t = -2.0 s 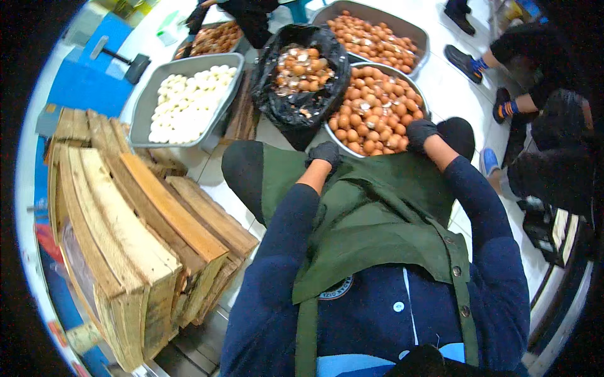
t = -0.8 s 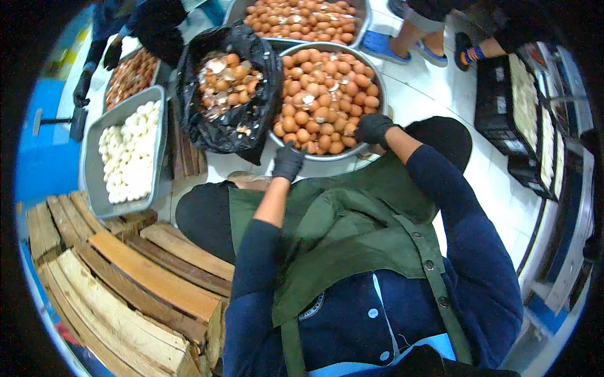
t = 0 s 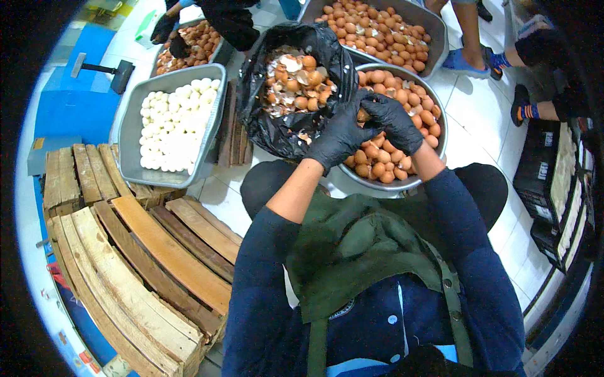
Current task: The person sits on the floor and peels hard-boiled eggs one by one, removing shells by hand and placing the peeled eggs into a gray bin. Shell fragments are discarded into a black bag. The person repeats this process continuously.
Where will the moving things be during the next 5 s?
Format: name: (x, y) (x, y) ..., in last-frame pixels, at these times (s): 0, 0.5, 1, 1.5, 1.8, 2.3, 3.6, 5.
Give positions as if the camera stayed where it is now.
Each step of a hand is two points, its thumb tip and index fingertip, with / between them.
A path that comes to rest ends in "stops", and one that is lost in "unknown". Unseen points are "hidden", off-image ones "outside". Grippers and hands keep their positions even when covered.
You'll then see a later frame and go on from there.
hard-boiled egg: (363, 114) (305, 80) (282, 76) (274, 75) (276, 71) (282, 72) (283, 73) (264, 57)
left hand: (376, 129)/(365, 92) (324, 88)/(310, 67) (294, 76)/(282, 64) (266, 72)/(279, 59) (296, 74)/(291, 52) (300, 73)/(294, 61) (261, 61)/(283, 55) (255, 60)/(256, 48)
right hand: (364, 105)/(357, 105) (312, 72)/(306, 67) (296, 72)/(286, 64) (286, 61)/(271, 51) (281, 59)/(272, 51) (289, 74)/(272, 57) (291, 65)/(282, 61) (281, 44)/(274, 36)

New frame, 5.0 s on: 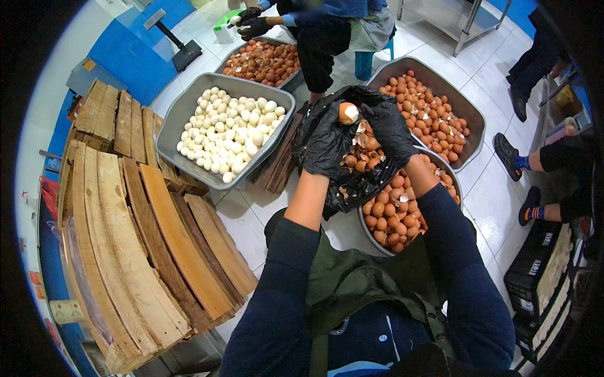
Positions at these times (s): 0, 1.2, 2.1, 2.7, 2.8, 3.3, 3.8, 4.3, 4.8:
hard-boiled egg: (348, 113) (355, 135) (352, 125) (351, 133) (352, 130) (353, 127) (351, 132) (355, 138) (355, 124)
left hand: (341, 113)/(344, 102) (354, 133)/(360, 124) (364, 132)/(357, 111) (359, 128)/(358, 113) (351, 122)/(356, 113) (367, 139)/(358, 115) (357, 127)/(361, 118) (360, 128)/(365, 115) (367, 132)/(361, 109)
right hand: (364, 108)/(360, 98) (363, 126)/(350, 114) (371, 115)/(366, 103) (360, 126)/(356, 123) (362, 121)/(358, 118) (366, 118)/(361, 110) (359, 126)/(356, 120) (358, 127)/(354, 123) (367, 112)/(362, 104)

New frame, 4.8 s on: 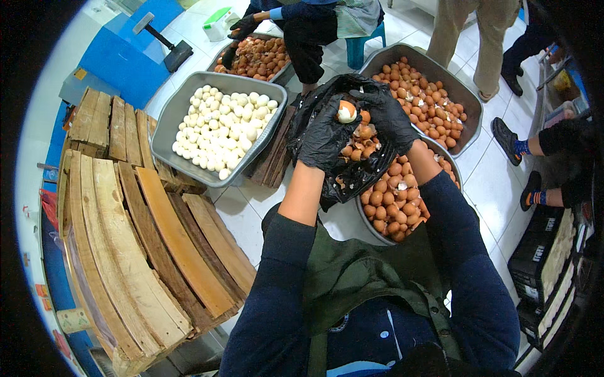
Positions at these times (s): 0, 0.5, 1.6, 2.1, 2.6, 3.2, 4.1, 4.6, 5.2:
hard-boiled egg: (346, 112) (347, 117) (346, 123) (348, 130) (353, 131) (350, 131) (354, 126) (349, 128) (346, 123)
left hand: (358, 119)/(352, 96) (348, 107)/(351, 103) (347, 110)/(353, 104) (346, 125)/(349, 122) (349, 111)/(358, 113) (339, 108)/(356, 114) (362, 135)/(356, 108) (368, 136)/(361, 107) (352, 123)/(347, 100)
right hand: (358, 99)/(353, 91) (358, 116)/(345, 98) (359, 106)/(349, 94) (349, 130)/(337, 116) (364, 118)/(359, 112) (345, 124)/(339, 111) (363, 122)/(356, 111) (390, 90)/(383, 80) (361, 110)/(355, 104)

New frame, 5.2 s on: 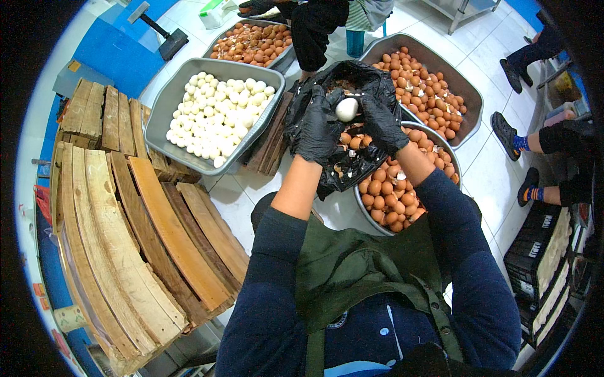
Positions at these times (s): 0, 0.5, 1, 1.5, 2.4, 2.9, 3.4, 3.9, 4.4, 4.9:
hard-boiled egg: (346, 109) (357, 114) (343, 110) (365, 130) hidden hidden hidden hidden hidden hidden
left hand: (354, 110)/(348, 86) (352, 104)/(361, 101) (350, 99)/(357, 92) (361, 109)/(375, 103) (228, 100)/(247, 92) (344, 171)/(343, 163) (318, 156)/(321, 151) (326, 122)/(311, 104) (350, 125)/(345, 107) (350, 112)/(373, 117)
right hand: (363, 96)/(356, 90) (356, 101)/(351, 87) (360, 97)/(353, 74) (366, 117)/(361, 104) (417, 204)/(418, 199) (382, 158)/(376, 162) (413, 165)/(414, 162) (390, 203)/(389, 196) (395, 200)/(402, 193) (396, 162)/(394, 159)

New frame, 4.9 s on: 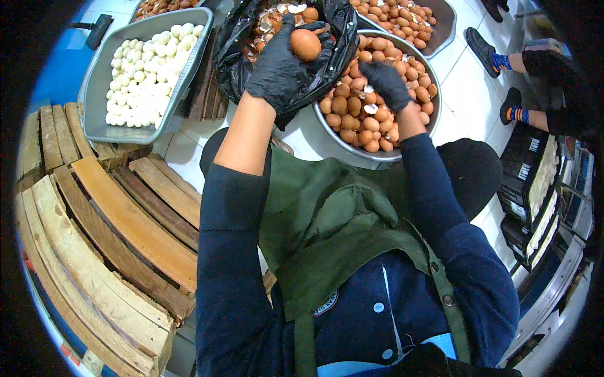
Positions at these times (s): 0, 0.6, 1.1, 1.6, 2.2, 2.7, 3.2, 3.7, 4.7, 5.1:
hard-boiled egg: (305, 44) (286, 30) (311, 16) (315, 12) (291, 8) (271, 1) (278, 5) (286, 5) (291, 14) (286, 11)
brown egg: (370, 74) (377, 13) outside outside hidden hidden hidden hidden hidden hidden
left hand: (290, 19)/(322, 21) (276, 6)/(313, 3) outside (329, 9)/outside outside outside outside (296, 5)/outside (295, 14)/(291, 0) (287, 7)/outside
right hand: (361, 73)/(357, 70) (368, 31)/(367, 24) (316, 24)/outside outside (328, 6)/outside outside (298, 3)/outside (303, 1)/outside (311, 10)/(307, 7) (289, 7)/(286, 2)

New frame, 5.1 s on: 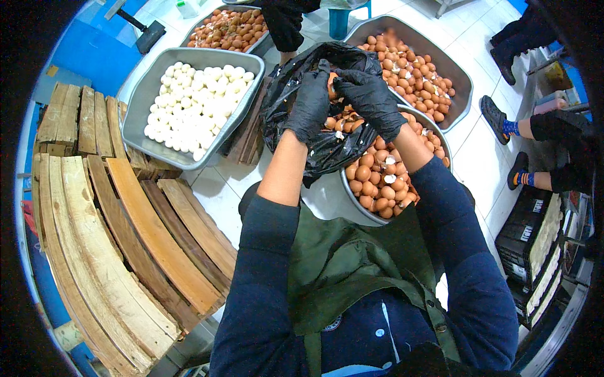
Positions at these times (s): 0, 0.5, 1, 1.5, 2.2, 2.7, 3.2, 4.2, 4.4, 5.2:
left hand: (334, 81)/(334, 66) (331, 84)/(331, 70) (330, 84)/(332, 69) (341, 88)/(330, 66) (336, 103)/(337, 66) (326, 97)/(321, 63) (331, 98)/(333, 63) (316, 86)/(318, 63) (315, 83)/(318, 60) (327, 82)/(331, 56)
right hand: (337, 84)/(334, 77) (341, 85)/(339, 80) (350, 80)/(345, 70) (344, 88)/(333, 71) (355, 88)/(350, 77) (335, 91)/(328, 79) (347, 85)/(340, 75) (350, 81)/(349, 78) (342, 87)/(338, 81) (347, 88)/(341, 78)

